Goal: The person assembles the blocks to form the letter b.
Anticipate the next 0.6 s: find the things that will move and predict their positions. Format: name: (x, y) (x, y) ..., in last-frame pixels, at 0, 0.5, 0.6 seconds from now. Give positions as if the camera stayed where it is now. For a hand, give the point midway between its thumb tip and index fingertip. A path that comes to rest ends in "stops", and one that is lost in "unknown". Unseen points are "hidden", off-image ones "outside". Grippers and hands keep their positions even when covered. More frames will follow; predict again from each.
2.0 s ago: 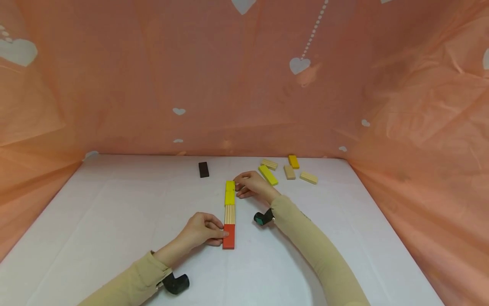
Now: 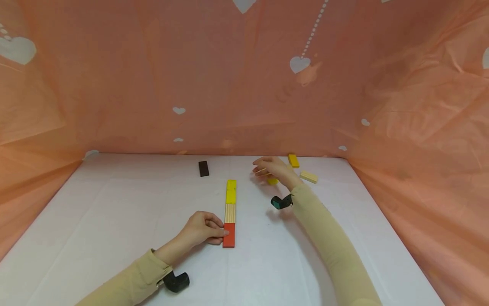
right hand: (252, 164) (269, 163) (270, 164)

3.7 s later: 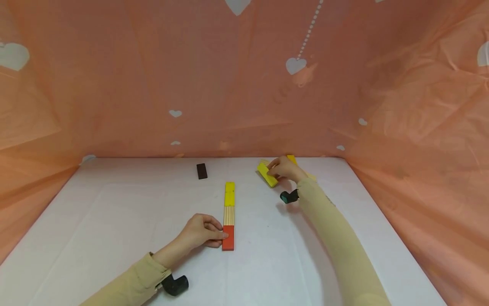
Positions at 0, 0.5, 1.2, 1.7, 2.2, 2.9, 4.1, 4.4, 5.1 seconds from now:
yellow block: (267, 174) (260, 168) (247, 158) (239, 162) (235, 168) (231, 169) (230, 172) stops
right hand: (264, 171) (258, 166) (247, 157) (239, 161) (234, 165) (231, 168) (230, 171) stops

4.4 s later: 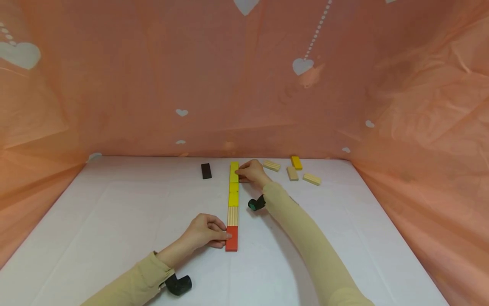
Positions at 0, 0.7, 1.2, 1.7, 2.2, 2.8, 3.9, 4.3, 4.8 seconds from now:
right hand: (234, 171) (234, 172) (234, 172) (235, 169) (242, 153) (220, 154) (204, 171) stops

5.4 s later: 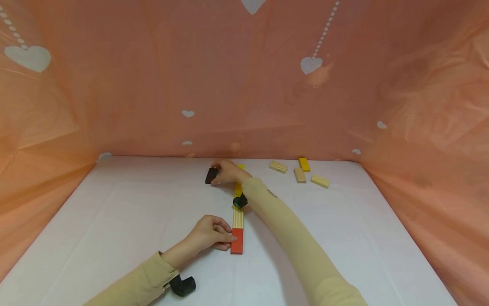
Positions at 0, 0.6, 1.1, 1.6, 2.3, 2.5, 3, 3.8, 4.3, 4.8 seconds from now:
dark brown block: (212, 175) (216, 173) (224, 166) (245, 164) (260, 187) (261, 194) (259, 200) stops
right hand: (208, 175) (212, 172) (222, 166) (241, 164) (257, 187) (258, 194) (256, 200) (256, 198) (255, 201) (254, 203)

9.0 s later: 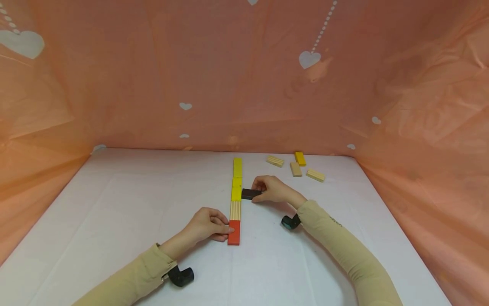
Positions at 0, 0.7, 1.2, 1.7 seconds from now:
right hand: (250, 196) (249, 195) (249, 195) (265, 167)

